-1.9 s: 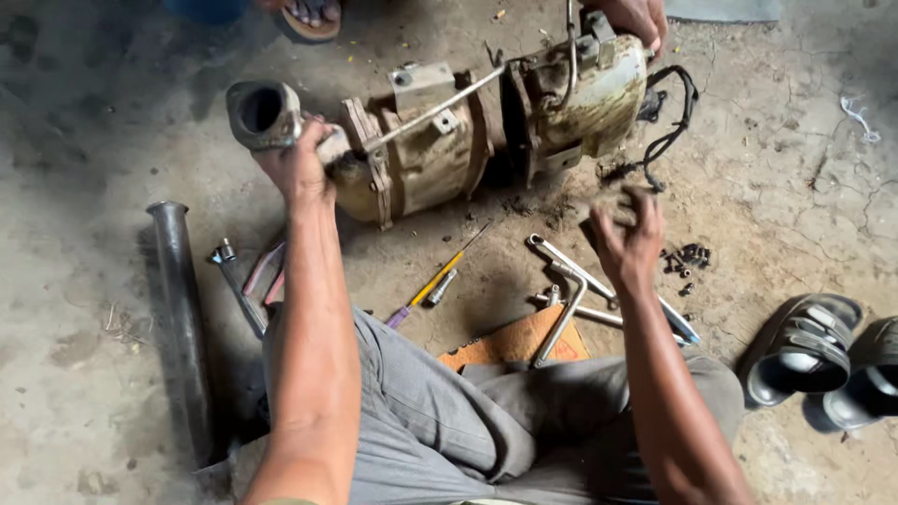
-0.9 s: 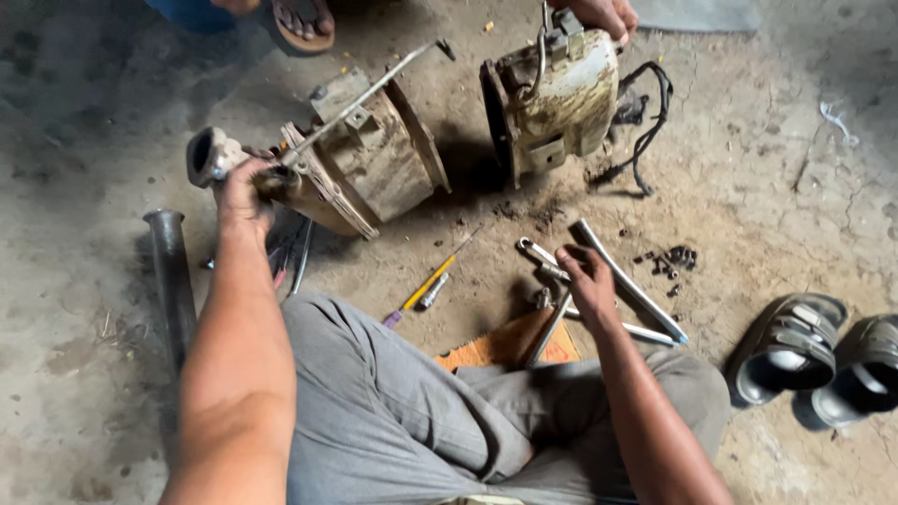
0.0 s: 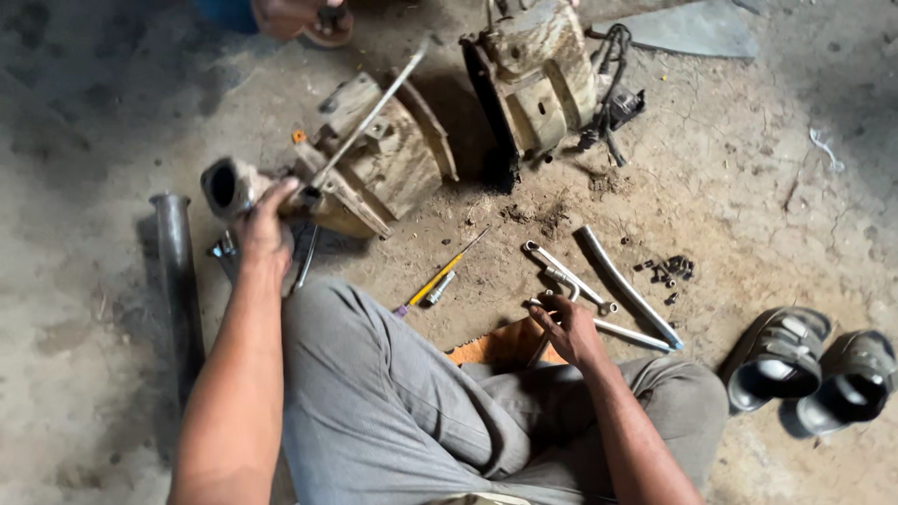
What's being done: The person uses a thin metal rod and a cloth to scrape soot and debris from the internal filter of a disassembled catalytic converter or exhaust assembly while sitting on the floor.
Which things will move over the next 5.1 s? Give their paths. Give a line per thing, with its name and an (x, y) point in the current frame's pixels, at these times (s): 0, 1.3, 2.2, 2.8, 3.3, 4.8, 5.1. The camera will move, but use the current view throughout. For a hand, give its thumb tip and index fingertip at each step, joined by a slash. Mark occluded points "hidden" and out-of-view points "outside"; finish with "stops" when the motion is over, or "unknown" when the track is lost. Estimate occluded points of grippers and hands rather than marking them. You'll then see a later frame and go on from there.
exhaust filter housing with thin bent tube: (372, 161) (352, 191) (345, 210) (349, 210) (353, 202) (299, 160) (310, 152)
left hand: (292, 188)/(271, 178) (278, 260)/(271, 243) (234, 241)/(248, 231) (233, 232)/(246, 216) (233, 231)/(248, 216) (238, 232)/(227, 235) (197, 140)/(166, 137)
right hand: (534, 310)/(540, 299) (592, 323)/(595, 313) (517, 330)/(520, 320) (522, 332)/(525, 324) (522, 329)/(523, 325) (526, 326)/(530, 317) (527, 324)/(531, 318)

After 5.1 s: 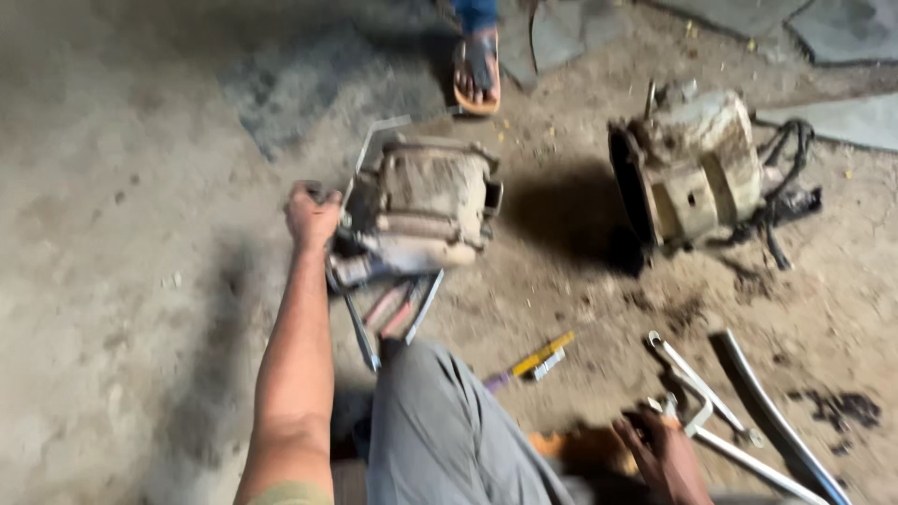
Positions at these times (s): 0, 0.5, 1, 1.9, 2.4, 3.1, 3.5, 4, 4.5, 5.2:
exhaust filter housing with thin bent tube: (425, 205) (420, 199) (439, 212) (509, 249) (491, 244) (495, 250) stops
left hand: (335, 189)/(314, 183) (366, 163)/(355, 170) (384, 166)/(367, 169) (472, 188)/(456, 200) (439, 194)/(421, 211) (457, 202)/(439, 202) (445, 201)/(427, 207) (437, 208)/(421, 218) stops
right hand: (621, 424)/(628, 415) (611, 411)/(617, 407) (616, 399)/(621, 395) (631, 414)/(632, 407) (630, 413)/(632, 407) (619, 408)/(613, 392) (609, 418)/(612, 410) (612, 419)/(616, 409) (613, 423)/(618, 413) (604, 430)/(606, 408)

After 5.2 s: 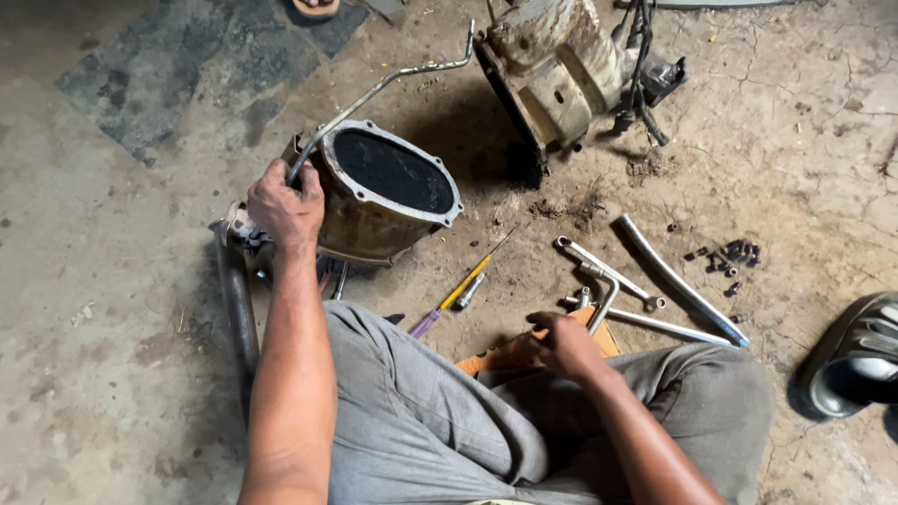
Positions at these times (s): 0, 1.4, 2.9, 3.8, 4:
screwdriver with yellow shaft and purple handle: (459, 289) (516, 263) (505, 245) (562, 248) (552, 249)
left hand: (306, 161)/(295, 179) (366, 203)/(317, 183) (362, 199)/(312, 177) (329, 175)/(306, 191) (330, 173)/(305, 189)
right hand: (525, 336)/(528, 317) (518, 290)/(533, 275) (505, 267)/(514, 250) (594, 259)/(589, 253) (584, 246)/(576, 246)

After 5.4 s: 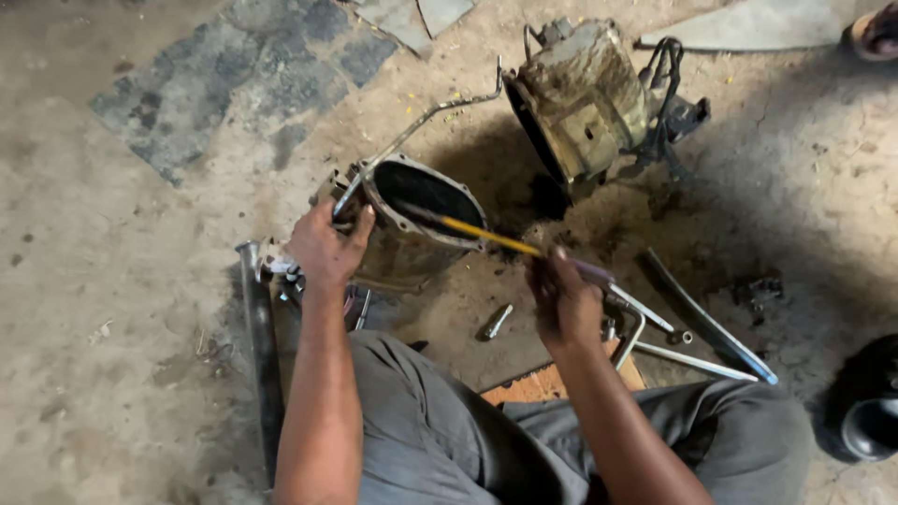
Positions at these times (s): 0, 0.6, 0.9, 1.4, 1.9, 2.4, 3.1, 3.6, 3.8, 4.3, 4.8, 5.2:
exhaust filter housing with thin bent tube: (407, 229) (407, 224) (407, 224) (409, 227) (409, 229) (409, 230) (407, 230) (407, 226) (409, 231) (409, 228) (429, 211) (426, 208)
screwdriver with yellow shaft and purple handle: (516, 245) (502, 272) (485, 285) (473, 260) (492, 279) (461, 288) (462, 291) (480, 290) (487, 282) (501, 293) (586, 257) (621, 244)
left hand: (372, 209)/(339, 213) (373, 206)/(341, 215) (375, 208)/(341, 214) (376, 208)/(343, 215) (376, 208)/(342, 213) (378, 210)/(345, 212) (378, 211)/(344, 216) (378, 210)/(343, 214) (378, 210)/(345, 215) (378, 205)/(343, 210) (424, 165)/(388, 161) (396, 151)/(370, 166)
right hand: (561, 256)/(557, 257) (524, 299)/(529, 286) (504, 316)/(505, 300) (495, 284)/(496, 266) (509, 308)/(508, 291) (477, 324)/(475, 304) (472, 323)/(470, 306) (490, 323)/(487, 305) (494, 311)/(492, 295) (515, 322)/(514, 303) (607, 270)/(603, 251) (637, 257)/(633, 242)

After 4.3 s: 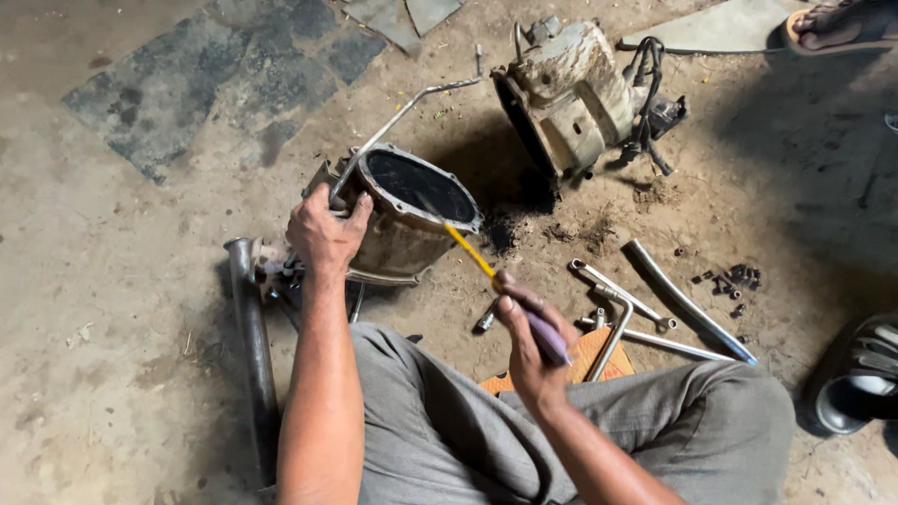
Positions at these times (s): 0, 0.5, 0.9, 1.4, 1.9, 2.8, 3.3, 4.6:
exhaust filter housing with thin bent tube: (401, 219) (421, 203) (417, 201) (426, 196) (411, 211) (385, 212) (395, 205) (397, 208)
screwdriver with yellow shaft and purple handle: (494, 276) (574, 239) (606, 229) (631, 236) (634, 265) hidden hidden (607, 285)
left hand: (371, 196)/(336, 203) (416, 157)/(380, 154) (388, 144)/(362, 160) (391, 155)/(363, 167) (378, 160)/(359, 173) (371, 166)/(357, 172) (275, 176)/(246, 186) (278, 171)/(266, 167)
right hand: (508, 304)/(507, 286) (594, 251)/(589, 234) (621, 240)/(617, 227) (656, 238)/(649, 238) (676, 275)/(655, 281) (400, 150)/(402, 139) (444, 152)/(450, 142) (612, 304)/(628, 306)

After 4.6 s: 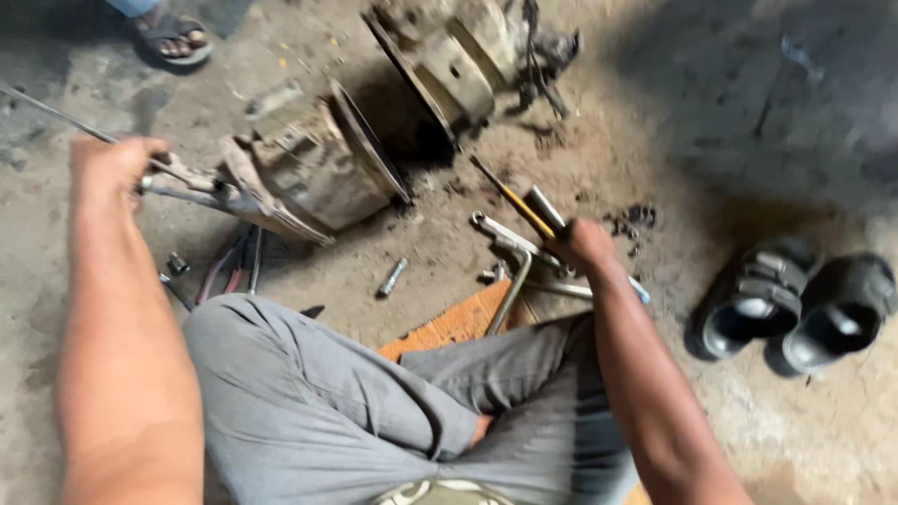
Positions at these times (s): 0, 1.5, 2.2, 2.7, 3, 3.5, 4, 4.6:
exhaust filter housing with thin bent tube: (312, 168) (290, 197) (290, 197) (285, 192) (284, 191) (276, 192) (283, 197) (287, 196)
screwdriver with yellow shaft and purple handle: (540, 224) (468, 214) (461, 233) (460, 229) (458, 226) (458, 218) (459, 221) (436, 217)
left hand: (163, 143)/(150, 140) (124, 235)/(115, 210) (131, 245)/(116, 217) (123, 237)/(107, 213) (125, 233)/(110, 212) (125, 245)/(110, 228) (132, 264)/(115, 240) (134, 254)/(117, 235)
right hand: (545, 243)/(563, 243) (471, 212)/(457, 208) (462, 241)/(447, 232) (466, 236)/(451, 227) (464, 232)/(449, 224) (462, 224)/(449, 217) (463, 223)/(450, 215) (437, 225)/(426, 215)

